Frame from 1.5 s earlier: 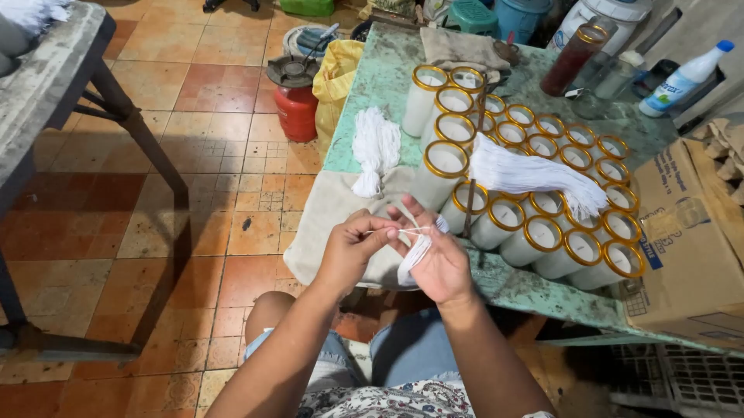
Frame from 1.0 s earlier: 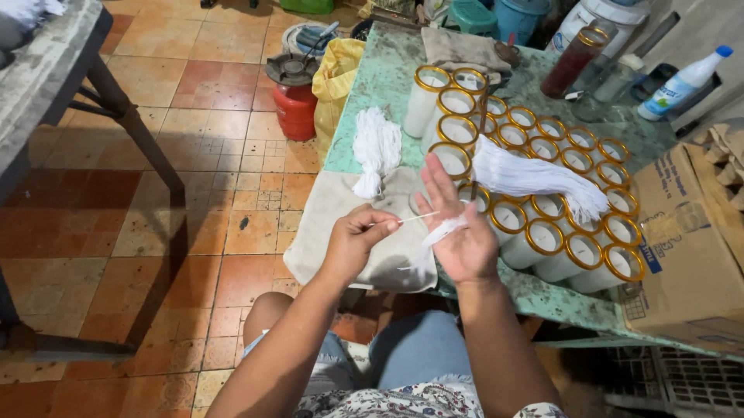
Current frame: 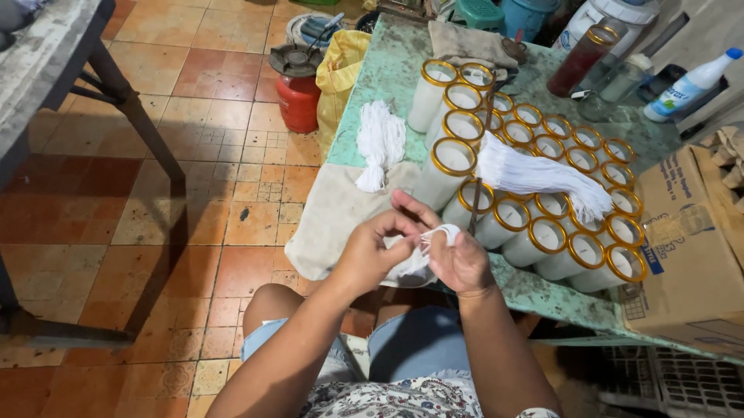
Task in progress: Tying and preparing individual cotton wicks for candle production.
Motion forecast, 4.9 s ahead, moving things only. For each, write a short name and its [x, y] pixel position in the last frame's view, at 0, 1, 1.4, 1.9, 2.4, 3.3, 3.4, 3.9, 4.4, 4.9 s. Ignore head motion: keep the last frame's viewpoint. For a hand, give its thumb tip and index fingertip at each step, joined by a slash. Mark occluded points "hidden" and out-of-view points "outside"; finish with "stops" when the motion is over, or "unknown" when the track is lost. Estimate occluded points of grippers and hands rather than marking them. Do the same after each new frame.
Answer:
small bunch of white cotton wicks: [432, 239] [414, 263] [427, 255] [475, 237] [407, 192] [440, 253] [434, 257] [426, 249] stops
left hand: [421, 241]/[421, 233] [415, 243]/[406, 241] [407, 239]/[413, 237] [403, 248]/[414, 246] [360, 202]/[366, 187] [366, 196]/[365, 193] [377, 211]/[377, 226] [398, 241]/[403, 240] [393, 239]/[395, 241] [396, 240]/[397, 245]
right hand: [467, 235]/[437, 271] [407, 274]/[416, 294] [444, 282]/[414, 264] [590, 201]/[588, 178] [390, 194]/[394, 184] [429, 241]/[423, 237] [423, 242]/[418, 237] [401, 246]/[397, 245] [402, 245]/[396, 243] [396, 252]/[394, 249]

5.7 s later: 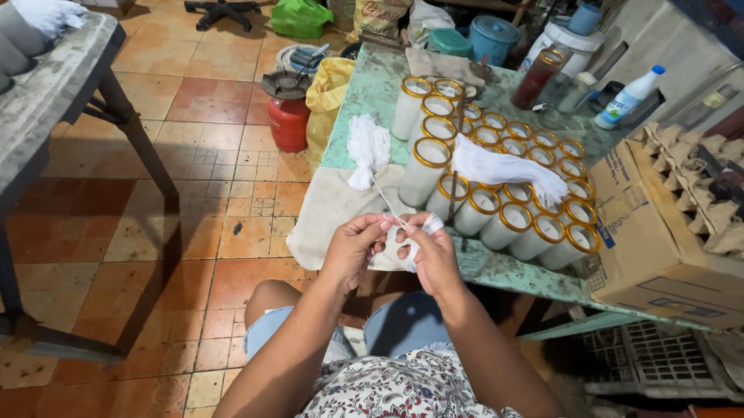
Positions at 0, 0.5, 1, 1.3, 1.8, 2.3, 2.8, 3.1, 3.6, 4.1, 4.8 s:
small bunch of white cotton wicks: [429, 228] [490, 260] [512, 270] [483, 265] [463, 263] [426, 288] [430, 293] [438, 288] [439, 285] [435, 278] [481, 239]
single white cotton wick: hidden hidden hidden hidden [440, 255] [381, 239] [384, 244] [386, 243] [387, 245] [371, 235] [380, 223]
left hand: [389, 224]/[390, 220] [198, 229]/[196, 232] [255, 185]/[251, 182] [422, 193]/[425, 195] [437, 255]/[438, 253] [335, 220]/[334, 225] [347, 219]/[351, 219] [346, 220]/[347, 218] [350, 222]/[351, 220] [316, 213]/[317, 211] [313, 216]/[310, 216]
right hand: [407, 226]/[407, 223] [495, 234]/[495, 235] [493, 255]/[494, 258] [470, 250]/[469, 249] [447, 258]/[444, 258] [443, 257]/[440, 256] [453, 257]/[448, 256] [456, 251]/[456, 252] [454, 248]/[454, 246] [433, 252]/[430, 249] [444, 229]/[455, 211]

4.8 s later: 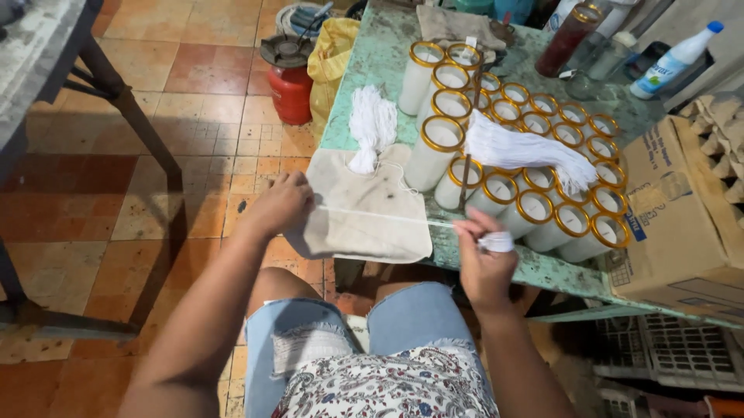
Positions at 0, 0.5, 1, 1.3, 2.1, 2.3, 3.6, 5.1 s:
small bunch of white cotton wicks: [496, 242] [442, 226] [401, 256] [435, 222] [446, 224] [426, 238] [425, 226] [426, 263]
single white cotton wick: [384, 217] [402, 216] [398, 224] [402, 212] [403, 220] [409, 221] hidden hidden
left hand: [311, 206]/[308, 205] [406, 215]/[406, 209] [405, 225]/[408, 223] [398, 214]/[395, 208] [405, 223]/[404, 218] [406, 221]/[405, 215] [401, 222]/[399, 218] [326, 197]/[327, 194]
right hand: [454, 229]/[468, 209] [407, 213]/[425, 180] [402, 223]/[395, 222] [411, 218]/[409, 216] [426, 213]/[421, 219] [446, 210]/[437, 219] [397, 229]/[400, 214] [457, 222]/[452, 227]

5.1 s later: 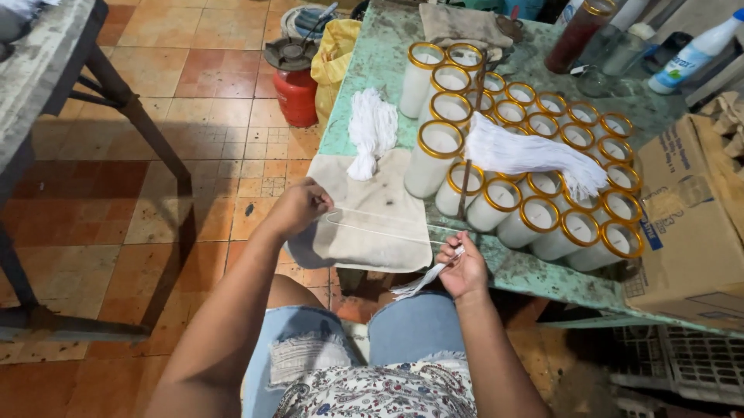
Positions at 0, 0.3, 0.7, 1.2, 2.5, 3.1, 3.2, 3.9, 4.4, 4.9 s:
small bunch of white cotton wicks: [432, 273] [433, 274] [435, 269] [437, 268] [390, 281] [426, 226] [429, 226] [430, 229] [429, 245] [398, 185]
single white cotton wick: [386, 225] [387, 227] [392, 227] [391, 230] [400, 244] [393, 216] [395, 220] [398, 223] [411, 228] hidden
left hand: [329, 207]/[330, 203] [327, 212]/[327, 208] [334, 210]/[333, 208] [332, 220]/[332, 218] [402, 244]/[401, 239] [388, 218]/[386, 215] [388, 226]/[390, 221] [391, 226]/[392, 223] [398, 225]/[399, 219] [354, 177]/[356, 174]
right hand: [464, 230]/[459, 236] [463, 230]/[458, 236] [479, 234]/[472, 243] [473, 230]/[467, 238] [392, 226]/[377, 224] [401, 221]/[399, 218] [402, 221]/[402, 217] [414, 218]/[414, 222] [416, 233]/[416, 198] [379, 184]/[377, 178]

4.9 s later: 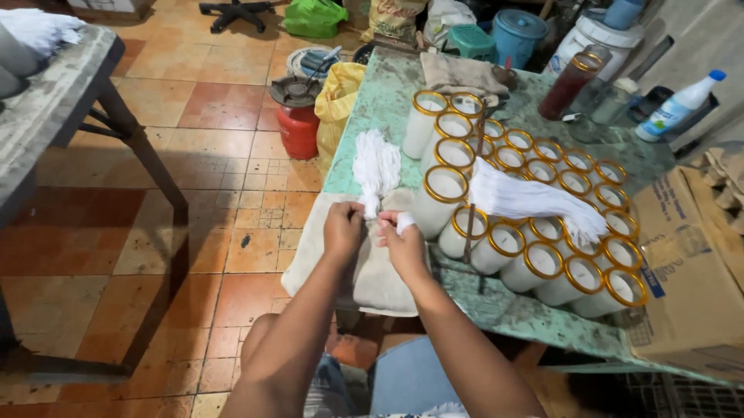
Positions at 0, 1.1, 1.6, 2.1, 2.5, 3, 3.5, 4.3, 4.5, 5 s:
small bunch of white cotton wicks: [403, 222] [393, 214] [393, 212] [393, 214] [402, 212] [392, 216] [392, 217] [402, 228] [402, 246] [454, 291]
single white cotton wick: hidden hidden hidden hidden hidden hidden hidden [380, 223] [381, 228] [380, 274]
left hand: [359, 212]/[361, 209] [370, 216]/[366, 218] [370, 213]/[367, 218] [370, 213]/[368, 213] [370, 214]/[367, 217] [371, 218]/[370, 218] [369, 207]/[368, 215] [356, 203]/[357, 201] [385, 231]/[396, 236] [312, 249]/[313, 246]
right hand: [385, 221]/[382, 214] [378, 216]/[376, 219] [378, 216]/[375, 218] [378, 216]/[375, 218] [388, 212]/[386, 212] [375, 210]/[372, 211] [373, 215]/[373, 214] [383, 227]/[381, 226] [381, 240]/[379, 245] [455, 274]/[452, 273]

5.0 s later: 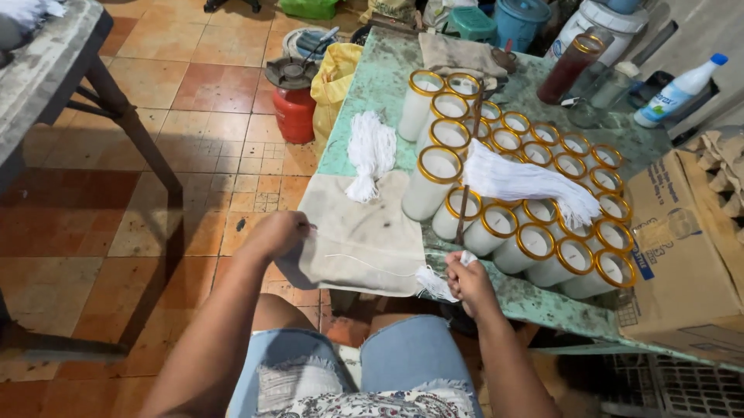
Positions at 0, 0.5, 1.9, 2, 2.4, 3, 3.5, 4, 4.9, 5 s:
small bunch of white cotton wicks: [448, 275] [446, 276] [409, 251] [412, 247] [400, 279] [419, 257] [427, 261] [401, 283] [480, 257] [454, 256]
single white cotton wick: [374, 258] [383, 258] [382, 250] [388, 249] [389, 252] [391, 249] [394, 251] [388, 255] hidden hidden
left hand: [307, 233]/[308, 229] [320, 265]/[319, 255] [395, 252]/[397, 237] [393, 252]/[394, 236] [391, 257]/[392, 251] [384, 254]/[384, 250] [391, 257]/[391, 254] [400, 252]/[399, 247] [381, 206]/[374, 202] [383, 228]/[380, 228]
right hand: [449, 258]/[447, 258] [452, 255]/[450, 255] [385, 254]/[389, 251] [386, 250]/[385, 245] [389, 256]/[390, 265] [398, 252]/[395, 253] [397, 254]/[398, 253] [401, 255]/[397, 254] [450, 248]/[479, 215] [428, 254]/[435, 223]

